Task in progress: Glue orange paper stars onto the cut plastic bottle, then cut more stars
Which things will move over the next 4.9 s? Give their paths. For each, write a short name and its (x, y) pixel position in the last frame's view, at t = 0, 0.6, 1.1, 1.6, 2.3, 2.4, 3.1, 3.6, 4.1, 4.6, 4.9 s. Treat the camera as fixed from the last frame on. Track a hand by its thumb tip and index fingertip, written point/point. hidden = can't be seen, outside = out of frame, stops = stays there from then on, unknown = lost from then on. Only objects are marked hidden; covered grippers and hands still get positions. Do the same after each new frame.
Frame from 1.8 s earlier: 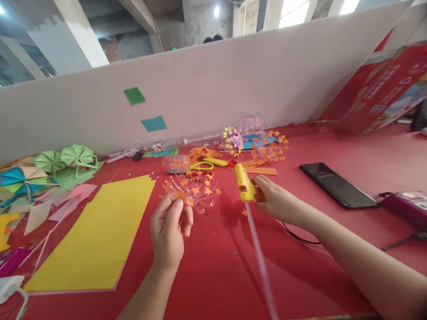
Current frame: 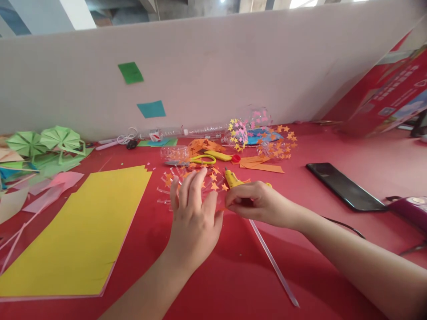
orange paper star: (221, 208) (220, 202) (217, 199) (219, 200) stops
orange paper star: (252, 211) (252, 211) (252, 211) (252, 211) (247, 216) (247, 217) (241, 223) (230, 223) (227, 225) (225, 223) (227, 222)
left hand: (216, 205)/(216, 199) (215, 206)/(218, 199) (215, 201)/(217, 201) (213, 200)/(214, 198) (199, 206)/(206, 203) (198, 206)/(206, 204) (231, 228)/(235, 224) (224, 225)/(230, 234) (222, 225)/(228, 236) (222, 226)/(227, 236) (224, 225)/(230, 233)
right hand: (232, 204)/(232, 213) (228, 198)/(226, 201) (226, 198)/(224, 200) (235, 187)/(230, 186) (256, 210)/(247, 212) (256, 210)/(250, 213) (245, 218)/(246, 219) (236, 225)/(236, 223) (238, 221)/(244, 227) (239, 220)/(239, 228) (238, 224)/(229, 229)

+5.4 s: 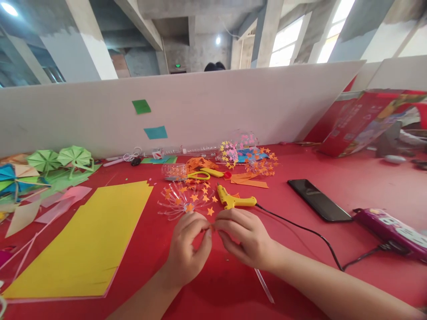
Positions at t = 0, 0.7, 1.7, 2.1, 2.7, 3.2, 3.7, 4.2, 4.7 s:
yellow hot glue gun: (227, 198) (226, 200) (236, 219) (232, 218) (233, 219) (232, 221) (233, 203) (228, 211) (228, 211)
orange paper star: (212, 227) (198, 217) (189, 207) (189, 208) (189, 208) (189, 208) (197, 215) (213, 233) (220, 223)
left hand: (207, 229)/(212, 236) (193, 220)/(197, 227) (186, 210)/(188, 217) (185, 211)/(187, 216) (185, 210)/(187, 216) (185, 212)/(189, 216) (191, 217)/(194, 227) (207, 231)/(208, 239) (205, 227)/(206, 234)
right hand: (223, 231)/(212, 230) (242, 204)/(230, 197) (225, 228)/(226, 231) (224, 232)/(217, 229) (224, 229)/(229, 237) (221, 228)/(233, 235) (239, 205)/(234, 204) (227, 218)/(221, 219) (223, 222)/(219, 228)

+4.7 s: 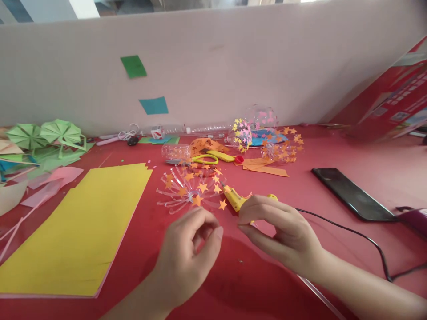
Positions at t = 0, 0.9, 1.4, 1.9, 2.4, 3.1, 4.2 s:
orange paper star: (239, 225) (212, 215) (213, 211) (208, 212) stops
black smartphone: (351, 194) (351, 194) (351, 194) (351, 194) (351, 194) (351, 194) (335, 186)
left hand: (217, 227)/(218, 235) (204, 221)/(211, 217) (203, 216)/(208, 218) (200, 211)/(204, 204) (202, 209)/(203, 207) (196, 210)/(197, 213) (150, 178)/(139, 168)
right hand: (243, 223)/(238, 233) (218, 210)/(218, 217) (222, 210)/(217, 212) (255, 185)/(248, 189) (255, 186)/(245, 187) (265, 201)/(242, 196) (328, 187)/(344, 176)

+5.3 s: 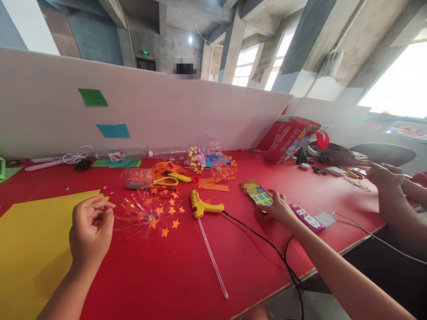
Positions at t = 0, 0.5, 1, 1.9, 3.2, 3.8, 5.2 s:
orange paper strip: (214, 187) (214, 187) (214, 187) (214, 187) (212, 190) (157, 290) (138, 233)
left hand: (113, 210)/(101, 199) (113, 210)/(104, 200) (113, 211)/(103, 201) (113, 210)/(103, 199) (106, 207)/(98, 197) (145, 219)/(165, 223) (153, 221)/(152, 207)
right hand: (258, 201)/(265, 192) (258, 196)/(255, 196) unknown

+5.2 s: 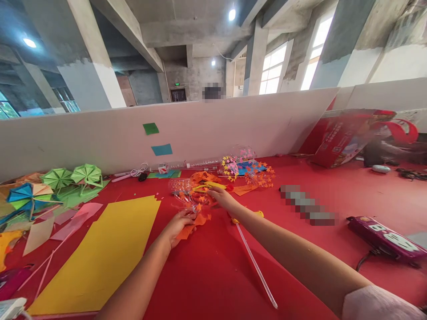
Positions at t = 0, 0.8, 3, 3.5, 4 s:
yellow hot glue gun: (235, 218) (236, 211) (244, 206) stops
orange paper strip: (186, 230) (168, 254) (212, 253) (212, 251) (207, 245)
scissors with red and yellow handles: (199, 189) (199, 189) hidden (251, 200) (240, 217)
left hand: (197, 222)/(194, 210) (178, 242)/(173, 219) (223, 242)/(219, 243) (222, 237)/(220, 239) (214, 225)/(213, 233)

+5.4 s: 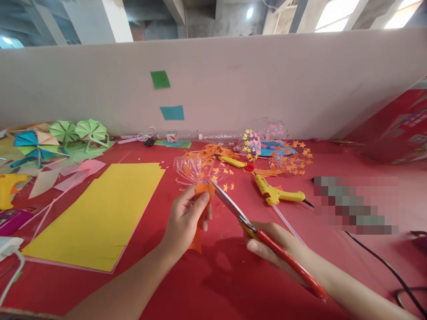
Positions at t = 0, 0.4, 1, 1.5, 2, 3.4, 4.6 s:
orange paper strip: (201, 217) (203, 220) (200, 218) (195, 216) (193, 217) (218, 228) (216, 231)
left hand: (209, 193)/(209, 204) (211, 198)/(213, 207) (210, 197)/(206, 213) (208, 196)/(207, 208) (207, 197)/(207, 209) (215, 200)/(212, 216) (215, 200)/(213, 217)
right hand: (243, 243)/(260, 252) (244, 248)/(261, 258) (245, 248)/(262, 260) (244, 248)/(263, 257) (242, 247)/(261, 258) (238, 245)/(257, 264) (238, 243)/(258, 260)

